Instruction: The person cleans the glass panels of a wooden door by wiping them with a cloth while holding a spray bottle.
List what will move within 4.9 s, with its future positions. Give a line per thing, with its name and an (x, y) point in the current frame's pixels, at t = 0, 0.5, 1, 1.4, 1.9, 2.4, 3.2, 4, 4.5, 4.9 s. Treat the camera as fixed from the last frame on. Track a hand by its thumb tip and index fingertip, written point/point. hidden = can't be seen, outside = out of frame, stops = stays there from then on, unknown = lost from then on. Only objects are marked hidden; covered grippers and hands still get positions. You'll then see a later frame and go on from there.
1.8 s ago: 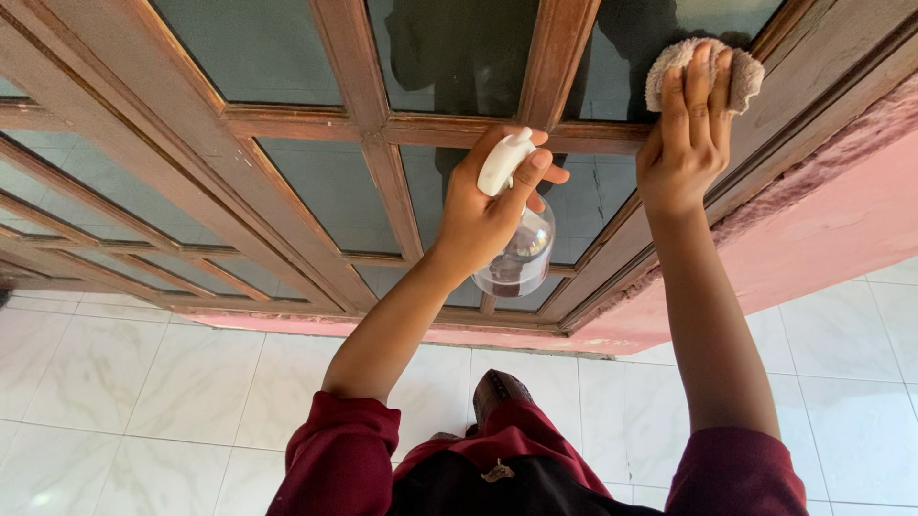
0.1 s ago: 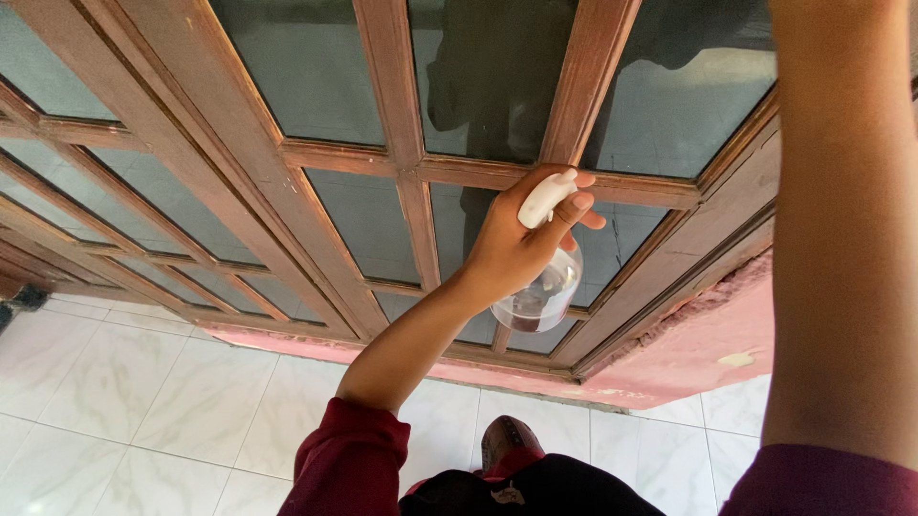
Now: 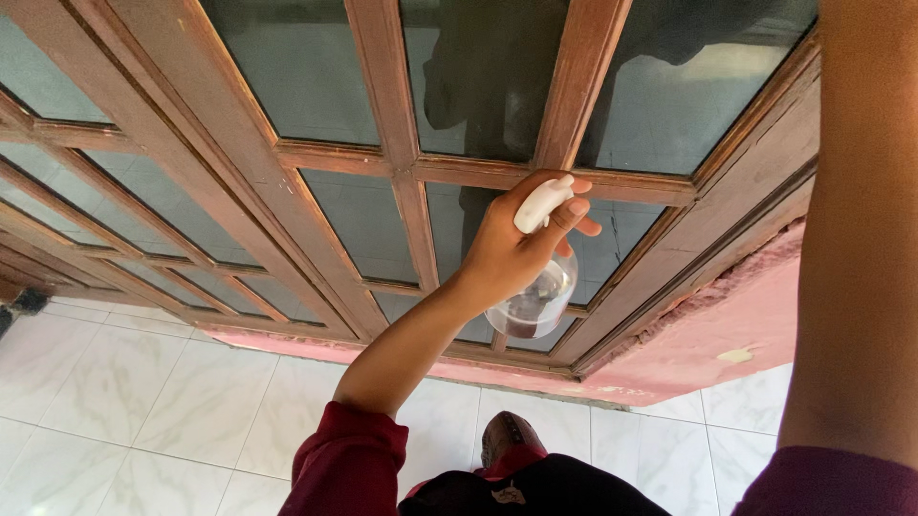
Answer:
clear spray bottle with white nozzle: (534, 271) (522, 276) (517, 272) (499, 284) (489, 276) (502, 276) (514, 285) (496, 288) (493, 269) (493, 241)
beige cleaning cloth: hidden hidden hidden hidden (694, 40) (626, 155) (741, 65) (668, 118) (632, 145) (698, 112)
left hand: (579, 206)/(586, 188) (559, 212)/(567, 196) (550, 213)/(561, 195) (538, 221)/(545, 207) (518, 213)/(526, 204) (535, 217)/(542, 205) (550, 226)/(559, 213) (525, 231)/(534, 217) (514, 215)/(515, 197) (518, 183)/(514, 180)
right hand: (724, 21)/outside (695, 90)/(677, 40) (676, 102)/(653, 54) (689, 69)/(668, 15) (682, 64)/(670, 5) (609, 185)/(587, 148) (714, 71)/(707, 46) unknown

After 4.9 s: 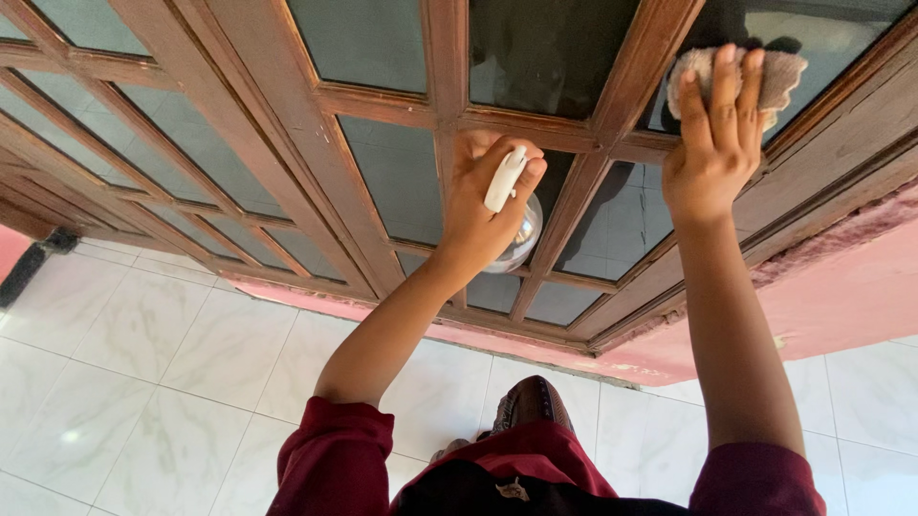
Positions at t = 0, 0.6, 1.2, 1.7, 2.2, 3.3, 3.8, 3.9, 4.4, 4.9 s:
clear spray bottle with white nozzle: (511, 218) (506, 213) (452, 264) (421, 294) (416, 282) (484, 275) (501, 260) (513, 244) (561, 177) (516, 219)
beige cleaning cloth: (736, 86) (755, 53) (686, 106) (588, 165) (541, 151) hidden hidden hidden outside (715, 106)
left hand: (541, 157)/(536, 154) (540, 139)/(520, 169) (477, 195)/(470, 200) (428, 243)/(423, 238) (427, 238)/(426, 234) (505, 231)/(499, 227) (523, 213)/(517, 209) (538, 195)/(530, 192) (607, 113)/(589, 109) (547, 160)/(537, 155)
right hand: (708, 107)/(683, 69) (723, 89)/(700, 37) (664, 143)/(656, 100) (555, 185)/(538, 163) (519, 183)/(497, 146) unknown

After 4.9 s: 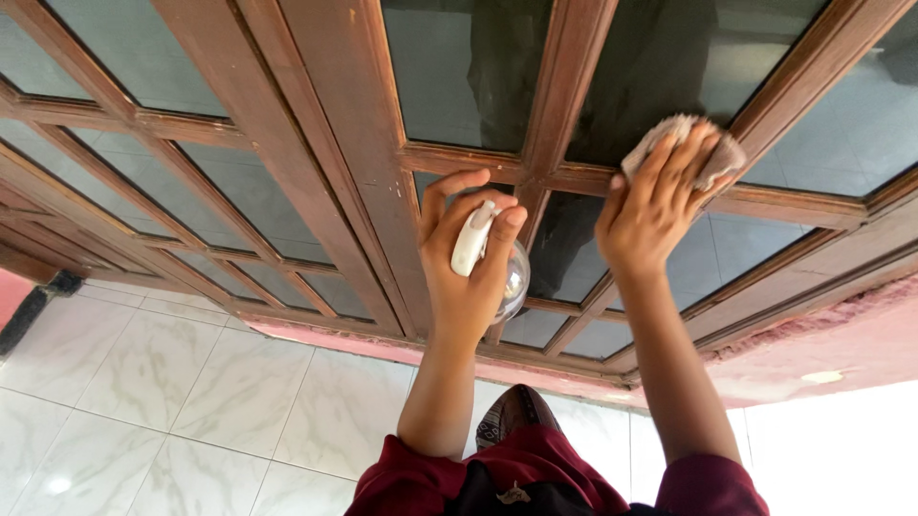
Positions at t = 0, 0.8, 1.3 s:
clear spray bottle with white nozzle: (493, 265) (457, 283) (452, 283)
beige cleaning cloth: (684, 153) (677, 36) (660, 53)
left hand: (519, 212)/(513, 206) (484, 238)/(480, 230) (482, 240)/(475, 230)
right hand: (625, 171)/(670, 130) (641, 79)/(630, 31) (631, 80)/(622, 24)

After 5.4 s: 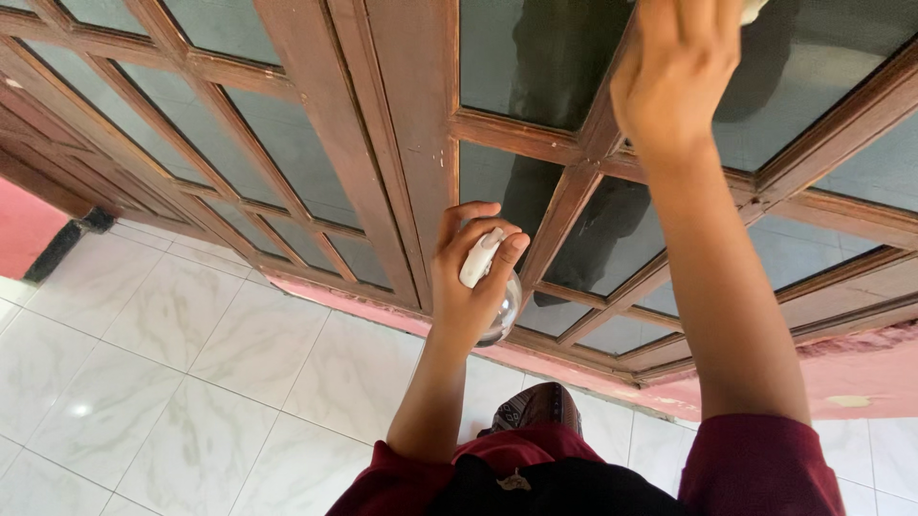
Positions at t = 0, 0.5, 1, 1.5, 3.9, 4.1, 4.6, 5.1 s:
clear spray bottle with white nozzle: (491, 291) (481, 280) (498, 256) (507, 226) (489, 296) (487, 295) (466, 291) (453, 307)
beige cleaning cloth: (746, 9) (619, 145) (623, 151) (597, 155) (778, 38) (676, 133) hidden hidden
left hand: (522, 239)/(516, 236) (515, 230)/(494, 220) (518, 194)/(506, 207) (529, 152)/(524, 169) (527, 252)/(519, 249) (525, 257)/(518, 254) (501, 245)/(493, 243) (485, 256)/(478, 256)
right hand: (659, 33)/outside (593, 167)/(579, 144) (603, 172)/(581, 160) (573, 179)/(557, 168) (717, 55)/outside (620, 149)/(662, 103) unknown

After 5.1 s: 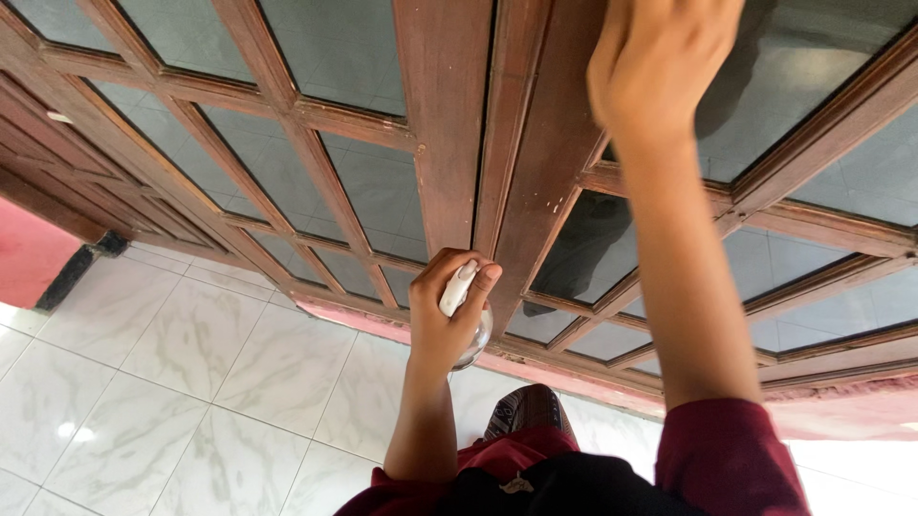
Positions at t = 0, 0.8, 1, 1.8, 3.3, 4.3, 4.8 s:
clear spray bottle with white nozzle: (466, 317) (472, 323) (484, 312) (524, 320) (508, 302) (515, 308) (523, 320)
beige cleaning cloth: hidden (644, 195) (718, 202) (708, 212) (644, 241) (572, 274) (737, 259)
left hand: (497, 265)/(490, 265) (506, 274)/(501, 273) (518, 269)/(508, 266) (545, 267)/(539, 281) (532, 248)/(527, 262) (547, 258)/(543, 268) (555, 269)/(549, 280)

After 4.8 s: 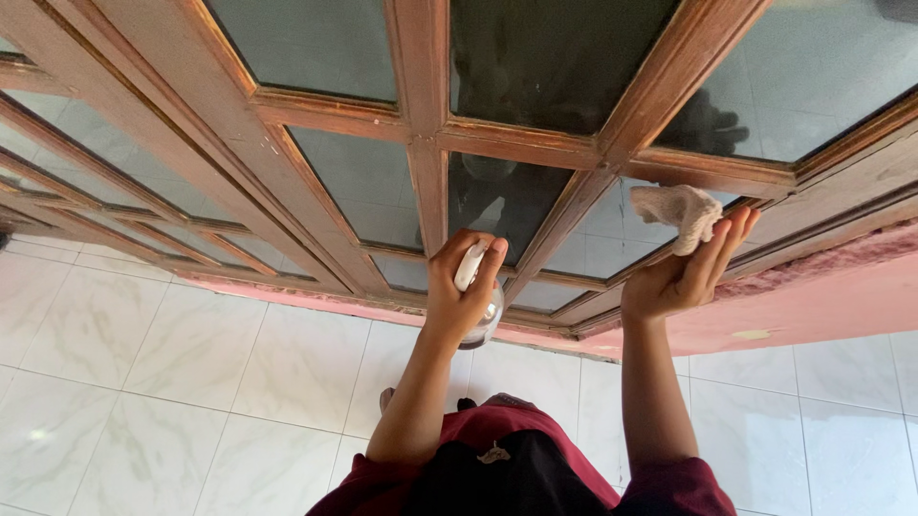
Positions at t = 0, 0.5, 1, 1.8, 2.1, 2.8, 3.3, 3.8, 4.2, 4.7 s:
clear spray bottle with white nozzle: (478, 298) (467, 300) (443, 304) (428, 306) (422, 307) (417, 316) (444, 321) (437, 326) (389, 349) (378, 366)
beige cleaning cloth: (680, 214) (752, 255) (624, 191) (568, 263) (696, 187) (631, 224) (617, 151) (529, 110) (519, 81) (558, 74)
left hand: (504, 242)/(500, 254) (495, 248)/(490, 259) (476, 253)/(470, 262) (449, 254)/(447, 264) (439, 256)/(441, 265) (421, 263)/(422, 271) (437, 268)/(439, 281) (422, 271)/(421, 280) (374, 296)/(376, 302) (359, 310)/(363, 316)
right hand: (691, 243)/(713, 221) (715, 291)/(768, 283) (581, 204)/(602, 182) (566, 273)/(549, 264) (668, 204)/(664, 180) (616, 238)/(612, 224) (608, 173)/(591, 145) (526, 140)/(497, 117) (509, 111)/(485, 72) (542, 95)/(527, 60)

